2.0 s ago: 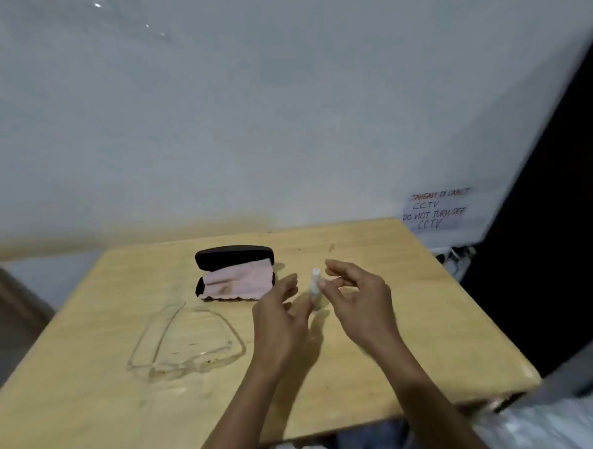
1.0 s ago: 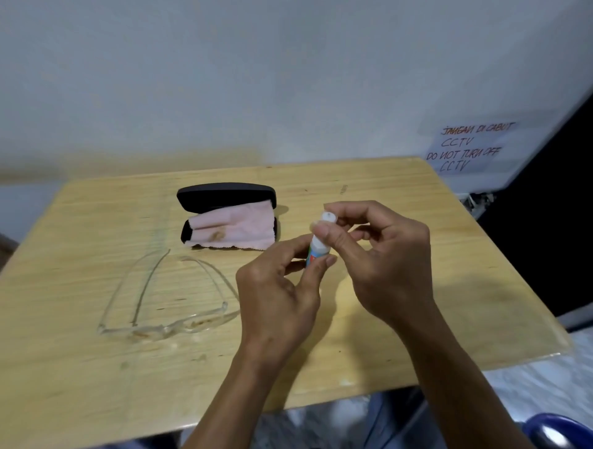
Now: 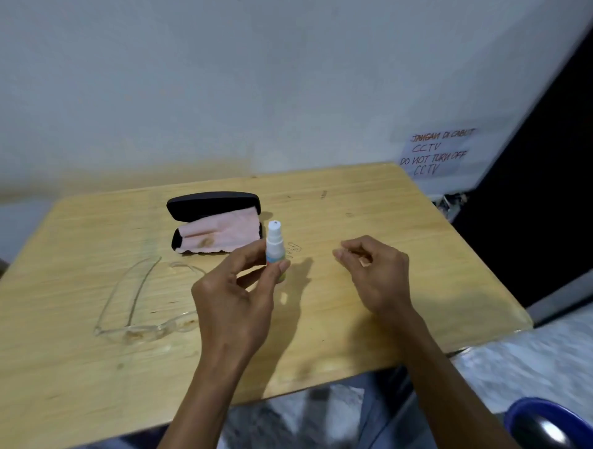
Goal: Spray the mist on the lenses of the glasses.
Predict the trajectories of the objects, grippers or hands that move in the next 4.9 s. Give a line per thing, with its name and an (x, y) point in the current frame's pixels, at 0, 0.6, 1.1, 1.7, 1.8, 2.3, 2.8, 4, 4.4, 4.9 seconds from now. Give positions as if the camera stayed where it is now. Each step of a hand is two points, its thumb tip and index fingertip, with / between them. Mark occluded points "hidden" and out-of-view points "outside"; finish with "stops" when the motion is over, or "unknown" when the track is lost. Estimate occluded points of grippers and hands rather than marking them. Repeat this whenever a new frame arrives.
small spray bottle with colorful label: (274, 250) (289, 254) (294, 257) (287, 280) (285, 282) (284, 284) (257, 245) (247, 265) (214, 360) (228, 332)
clear-framed glasses: (156, 317) (156, 317) (156, 317) (156, 317) (166, 311) (141, 291) (181, 276) (172, 250) (146, 222) (145, 222)
left hand: (283, 260)/(274, 243) (297, 263)/(289, 247) (297, 290)/(263, 261) (168, 318)/(167, 309) (168, 314)/(168, 306) (150, 279)/(147, 289) (174, 268)/(189, 276) (175, 242)/(177, 254) (148, 206)/(147, 224) (150, 207)/(144, 225)
right hand: (338, 250)/(342, 247) (315, 242)/(323, 218) (304, 230)/(303, 207) (283, 251)/(275, 225) (282, 253)/(273, 224) (276, 250)/(257, 222) (253, 235)/(232, 178) (226, 239)/(220, 194) (194, 325)/(179, 274) (206, 299)/(196, 259)

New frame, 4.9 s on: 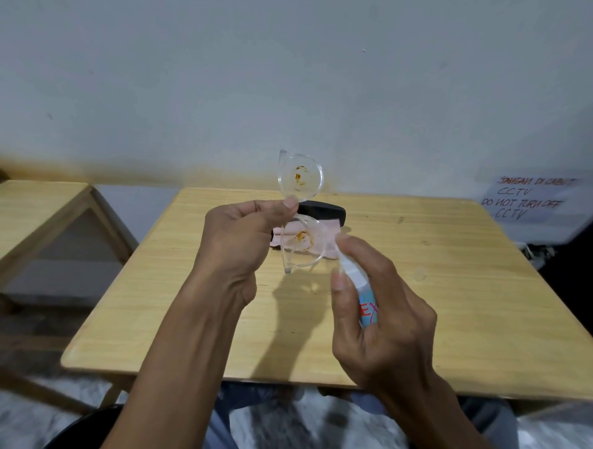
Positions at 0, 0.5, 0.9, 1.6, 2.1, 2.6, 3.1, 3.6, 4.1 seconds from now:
small spray bottle with colorful label: (363, 296) (367, 277) (346, 275) (361, 239) (360, 234) (372, 238) (422, 225) (410, 231) (413, 221)
clear-framed glasses: (301, 209) (297, 200) (301, 206) (310, 220) (310, 221) (307, 225) (294, 216) (297, 216) (291, 217)
left hand: (297, 200)/(292, 213) (289, 192)/(284, 211) (291, 199)/(290, 219) (294, 222)/(295, 231) (294, 225)/(296, 233) (292, 225)/(293, 231) (276, 214)/(274, 215) (277, 216)/(274, 216) (271, 217)/(268, 218)
right hand: (345, 271)/(341, 241) (366, 247)/(350, 231) (341, 246)/(331, 237) (360, 208)/(351, 197) (358, 203)/(350, 191) (374, 209)/(366, 194) (420, 208)/(434, 192) (408, 223)/(419, 212) (363, 227)/(366, 214)

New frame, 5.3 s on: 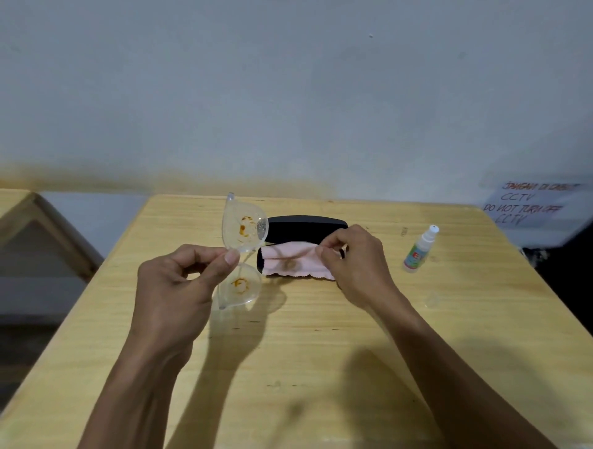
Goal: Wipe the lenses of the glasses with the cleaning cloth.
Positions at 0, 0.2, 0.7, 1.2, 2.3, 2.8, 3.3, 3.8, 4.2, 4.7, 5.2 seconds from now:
clear-framed glasses: (242, 254) (249, 256) (318, 291) (338, 297) (340, 303) (336, 302) (338, 304) (346, 313) (341, 310) (332, 300) (345, 306)
pink cleaning cloth: (296, 260) (313, 260) (374, 259) (376, 273) (376, 284) (364, 279) (378, 282) (376, 282) (365, 278) (362, 269) (374, 274)
left hand: (237, 251)/(234, 253) (243, 256)/(238, 257) (314, 285)/(311, 295) (338, 289)/(338, 301) (339, 295)/(340, 307) (332, 289)/(330, 302) (334, 294)/(332, 307) (344, 300)/(341, 321) (338, 300)/(332, 320) (326, 288)/(325, 303) (340, 294)/(339, 314)
right hand: (322, 245)/(321, 250) (331, 232)/(330, 240) (376, 213)/(377, 220) (348, 268)/(353, 265) (358, 274)/(353, 253) (339, 271)/(344, 257) (354, 293)/(355, 273) (353, 259)/(359, 252) (337, 263)/(344, 253) (336, 283)/(341, 266) (351, 260)/(357, 251)

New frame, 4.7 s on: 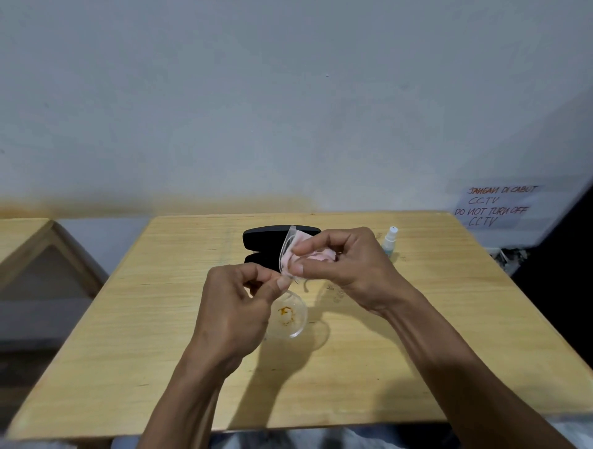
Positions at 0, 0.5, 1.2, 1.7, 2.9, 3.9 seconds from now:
clear-framed glasses: (292, 285) (301, 288) (302, 290) (296, 282) (287, 257) (280, 254)
pink cleaning cloth: (302, 253) (309, 254) (325, 259) (323, 236) (297, 287) (298, 284)
left hand: (288, 276)/(286, 287) (298, 280)/(296, 294) (299, 283)/(296, 295) (291, 277)/(289, 286) (289, 250)/(287, 263) (278, 247)/(273, 265)
right hand: (294, 271)/(297, 257) (305, 252)/(309, 244) (321, 267)/(322, 254) (319, 219)/(321, 224) (286, 277)/(289, 270) (297, 287)/(298, 279)

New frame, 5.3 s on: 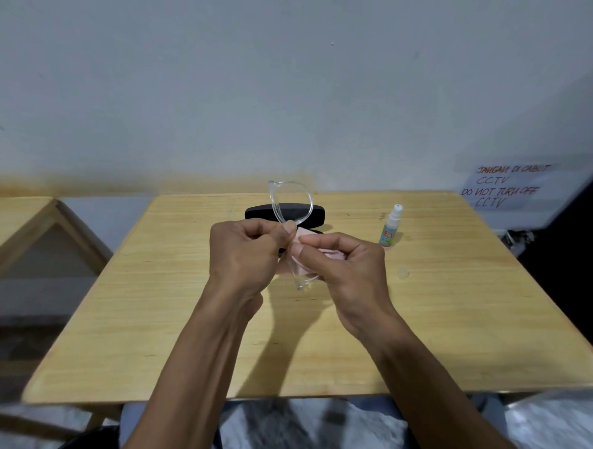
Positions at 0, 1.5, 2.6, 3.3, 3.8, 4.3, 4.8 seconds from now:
clear-framed glasses: (296, 231) (291, 228) (287, 231) (286, 252) (266, 306) (198, 317) (195, 310)
pink cleaning cloth: (310, 253) (309, 250) (304, 250) (323, 250) (340, 263) (364, 281) (345, 285)
left hand: (294, 226)/(293, 238) (291, 221)/(289, 236) (286, 224)/(284, 240) (280, 235)/(276, 254) (270, 258)/(263, 279) (209, 270)/(212, 278) (203, 294)/(203, 295)
right hand: (295, 249)/(301, 245) (295, 241)/(303, 236) (289, 252)/(297, 249) (317, 243)/(328, 244) (339, 253)/(347, 243) (360, 266)/(370, 259) (342, 271)/(349, 264)

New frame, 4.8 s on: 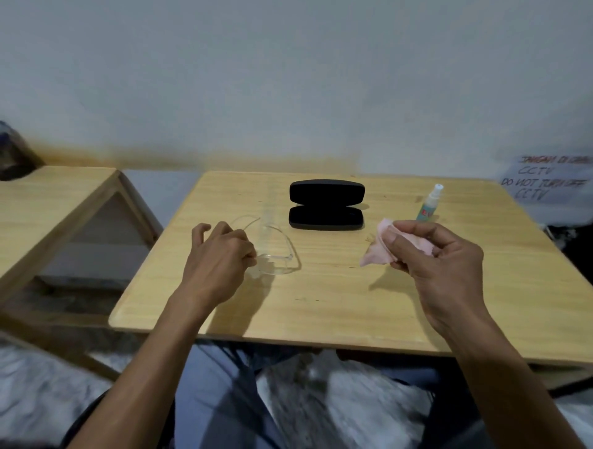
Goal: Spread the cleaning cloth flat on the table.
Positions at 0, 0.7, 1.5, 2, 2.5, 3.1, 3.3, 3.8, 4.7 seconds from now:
clear-framed glasses: (261, 253) (272, 237) stops
pink cleaning cloth: (390, 244) (377, 246) (363, 270) (357, 268) (369, 268) (350, 244) (348, 242) (362, 224) (361, 251)
left hand: (255, 251)/(254, 254) (282, 228)/(273, 216) (340, 241)/(345, 248) (338, 242)/(341, 252) (357, 226)/(355, 233) (344, 213)/(345, 213) (325, 210)/(329, 203) (319, 193)/(316, 201) (324, 261)/(326, 263)
right hand: (389, 231)/(395, 227) (374, 242)/(378, 227) (371, 244)/(368, 260) (376, 234)/(376, 247) (370, 241)/(369, 235) (356, 261)/(357, 247) (370, 232)/(374, 241) (399, 201)/(399, 206) (412, 262)/(415, 266)

